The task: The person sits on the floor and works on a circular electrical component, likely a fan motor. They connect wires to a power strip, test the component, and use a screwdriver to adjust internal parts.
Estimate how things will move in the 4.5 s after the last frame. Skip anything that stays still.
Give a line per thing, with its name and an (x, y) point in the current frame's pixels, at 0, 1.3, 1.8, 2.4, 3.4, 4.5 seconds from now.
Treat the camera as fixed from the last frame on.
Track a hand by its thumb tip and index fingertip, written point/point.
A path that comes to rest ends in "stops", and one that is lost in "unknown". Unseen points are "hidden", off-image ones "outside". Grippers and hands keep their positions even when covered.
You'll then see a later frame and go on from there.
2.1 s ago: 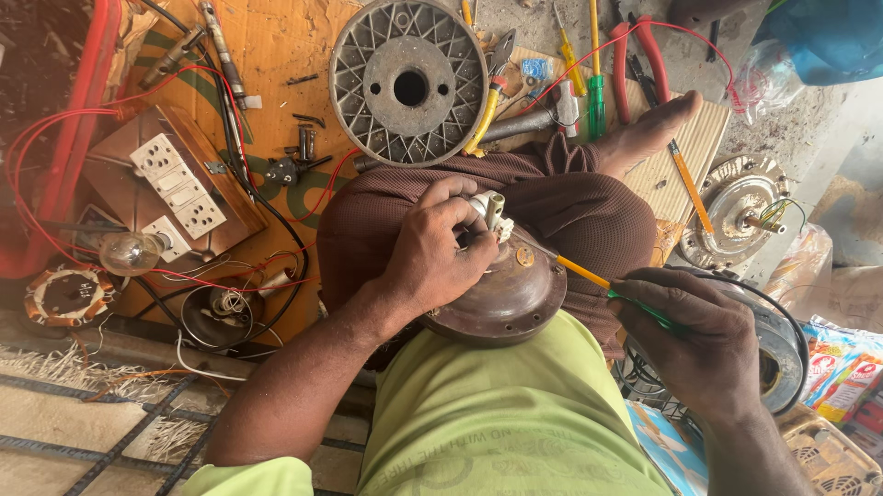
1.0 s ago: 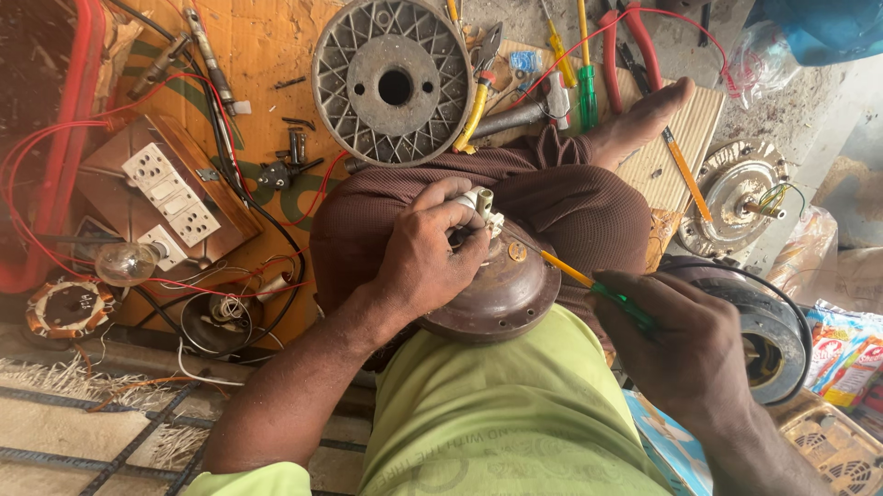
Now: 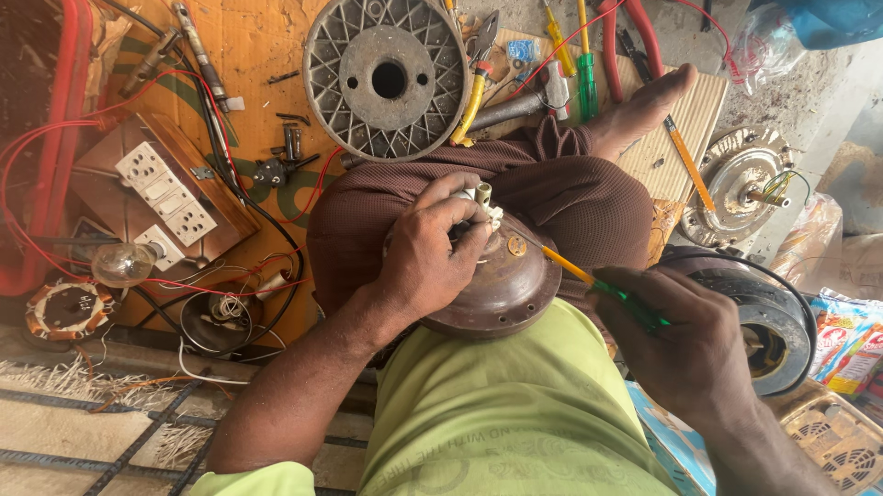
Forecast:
green-handled screwdriver with yellow shaft: (579, 273) (585, 269) (579, 263) (580, 262) (583, 255) (599, 218)
left hand: (487, 228)/(481, 222) (487, 230)/(472, 218) (492, 228)/(476, 217) (494, 224)/(479, 216) (493, 222)/(482, 218) (445, 248)/(459, 238)
right hand: (600, 303)/(602, 275) (602, 290)/(609, 263) (606, 279)/(605, 270) (596, 285)/(601, 268) (607, 262)/(609, 266) (581, 260)/(590, 234)

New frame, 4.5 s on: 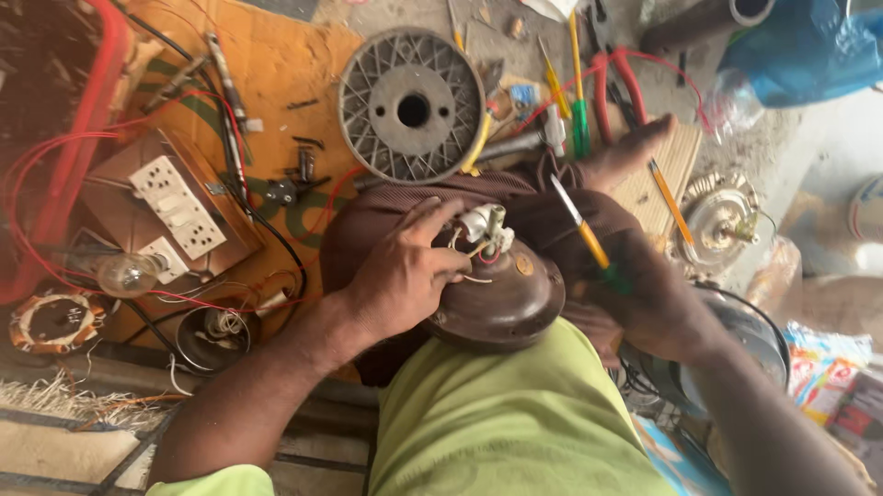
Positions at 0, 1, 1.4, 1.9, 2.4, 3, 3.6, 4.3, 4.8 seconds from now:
brown ceiling fan motor: (497, 291) (500, 295) (500, 297) (495, 294) (500, 297) (497, 296) (499, 297) (513, 291) (529, 278)
green-handled screwdriver with yellow shaft: (595, 247) (555, 266) (551, 262) (564, 248) (548, 243) (553, 230) (554, 236) (566, 215) (584, 226)
left hand: (452, 270)/(466, 260) (500, 248)/(498, 239) (499, 256)/(499, 246) (512, 268)/(510, 256) (508, 268)/(508, 267) (499, 271)/(510, 262) (494, 269)/(503, 263) (523, 268)/(526, 258) (550, 256)/(542, 239)
right hand: (579, 285)/(585, 261) (528, 266)/(531, 251) (523, 258)/(524, 241) (534, 258)/(558, 235) (530, 263)/(556, 230) (533, 255)/(535, 248) (532, 267)/(526, 265) (554, 252)/(556, 248) (576, 240)/(568, 221)

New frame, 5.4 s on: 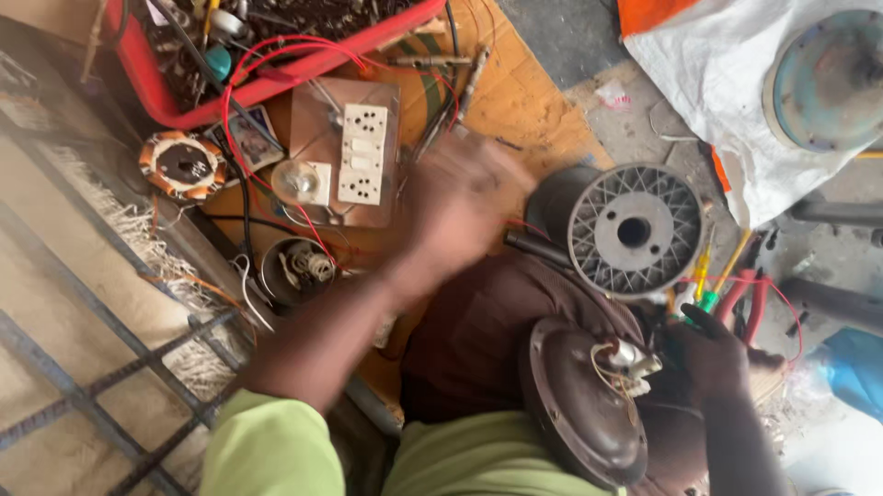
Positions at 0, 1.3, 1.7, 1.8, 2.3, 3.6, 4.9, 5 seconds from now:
brown ceiling fan motor: (585, 402) (585, 402) (585, 402) (585, 402) (585, 402) (576, 411) (578, 422) (578, 422)
green-handled screwdriver with yellow shaft: (671, 306) (654, 291) (654, 291) (654, 291) (654, 291) (654, 291) (654, 291) (648, 300)
pink-handled wire stripper: hidden (326, 31) (500, 147) (633, 219) outside (615, 398) (718, 298) (715, 308)
left hand: (506, 196)/(510, 186) (292, 89)/(298, 73) (407, 169)/(414, 190) (496, 212)/(498, 234) (755, 434)/(759, 420) (604, 372)/(602, 353) (563, 397)/(584, 388) (562, 397)/(590, 387)
right hand: (672, 317)/(680, 301) (725, 350)/(723, 332) (725, 355)/(696, 324) (754, 393)/(694, 320) outside/(865, 428) (597, 443)/(639, 380) (645, 277)/(686, 279) (615, 285)/(654, 282)

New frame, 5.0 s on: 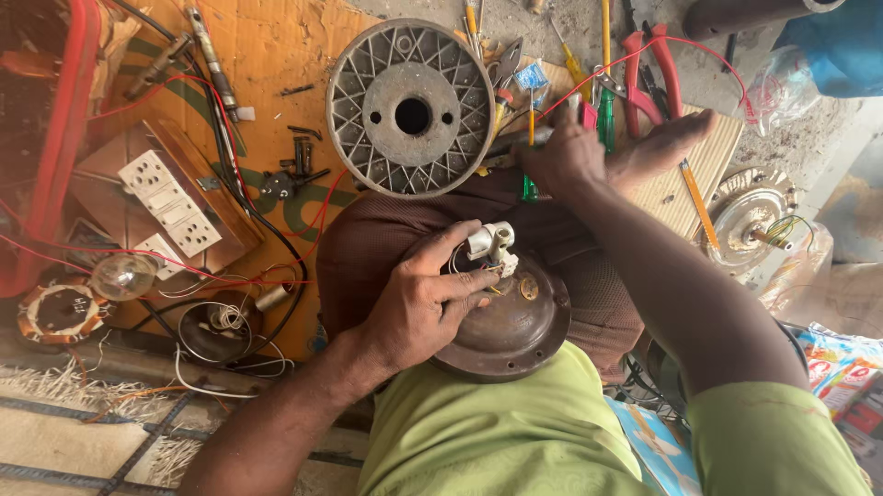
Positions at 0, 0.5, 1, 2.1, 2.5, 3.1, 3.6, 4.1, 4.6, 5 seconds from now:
green-handled screwdriver with yellow shaft: (531, 141) (590, 260) (548, 250) (543, 215) (597, 274) (592, 320) (584, 321) (581, 319) (584, 317) (590, 312)
left hand: (482, 296)/(498, 274) (485, 278)/(504, 259) (494, 273)/(502, 251) (490, 282)/(497, 261) (497, 271)/(497, 260) (490, 265)/(478, 254) (490, 266)/(478, 257) (490, 274)/(486, 261) (491, 268)/(486, 258) (493, 261)/(487, 255)
right hand: (514, 137)/(555, 105) (551, 270)/(548, 245) (529, 263)/(523, 263) (507, 244)/(509, 219) (615, 309)/(618, 276) (609, 349)/(615, 322) (599, 352)/(605, 325) (594, 350)/(601, 321) (596, 345)/(602, 317) (607, 329)/(608, 304)

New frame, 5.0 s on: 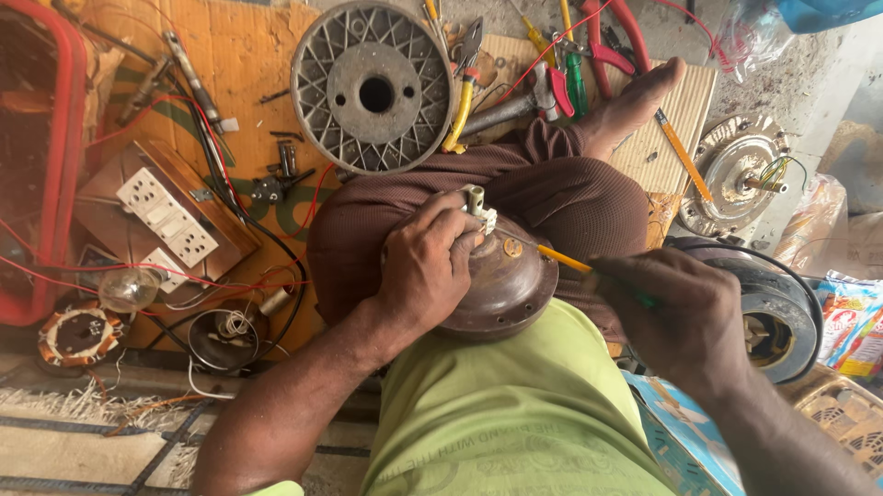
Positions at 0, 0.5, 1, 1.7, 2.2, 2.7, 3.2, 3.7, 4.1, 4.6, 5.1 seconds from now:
brown ceiling fan motor: (490, 280) (493, 278) (494, 276) (494, 273) (494, 268) (493, 268) (494, 270) (491, 269) (472, 253) (437, 251) (391, 134)
green-handled screwdriver with yellow shaft: (573, 265) (570, 269) (570, 270) (573, 267) (569, 260) (576, 260) (575, 265) (573, 265) (598, 230) (538, 225) (512, 87)
left hand: (478, 234)/(471, 229) (483, 232)/(476, 229) (485, 232)/(476, 228) (483, 228)/(476, 224) (483, 224)/(477, 221) (482, 222)/(474, 220) (483, 223)/(474, 223) (480, 227)/(477, 218) (394, 235)/(383, 230) (386, 213)/(380, 216) (313, 194)/(319, 169)
right hand: (599, 287)/(597, 262) (601, 279)/(599, 277) (600, 279)/(597, 292) (600, 272)/(590, 281) (595, 272)/(595, 268) (603, 264)/(605, 264) (600, 261)/(600, 278) (596, 257)/(606, 293) (565, 251)/(566, 263) (516, 233)/(521, 257) (488, 118)/(486, 113)

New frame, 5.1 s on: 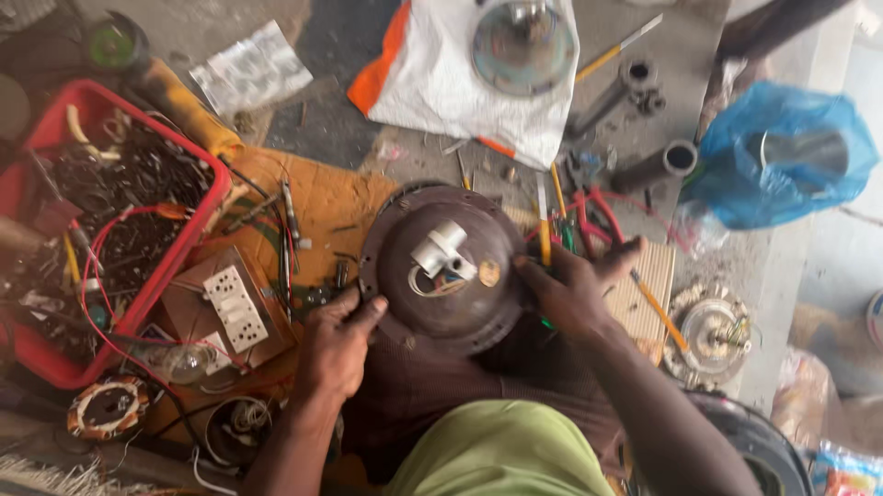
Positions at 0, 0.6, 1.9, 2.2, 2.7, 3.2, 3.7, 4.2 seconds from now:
brown ceiling fan motor: (444, 269) (433, 254) (436, 247) stops
green-handled screwdriver with yellow shaft: (545, 245) (564, 116) (515, 234) stops
brown fan canopy with downrod: outside outside outside outside outside outside outside (721, 178)
left hand: (386, 304)/(390, 287) (378, 261)/(355, 233) (447, 263)/(395, 183) (455, 255)/(439, 211) (451, 244)/(448, 217) (343, 290)/(343, 282) (378, 308)/(376, 299) (339, 277)/(329, 255)
right hand: (522, 265)/(519, 262) (570, 182)/(563, 156) (515, 261)/(524, 245) (532, 234)/(536, 224) (562, 174)/(561, 167) (594, 134)/(589, 128) (504, 51)/(546, 54) (676, 227)/(669, 208)

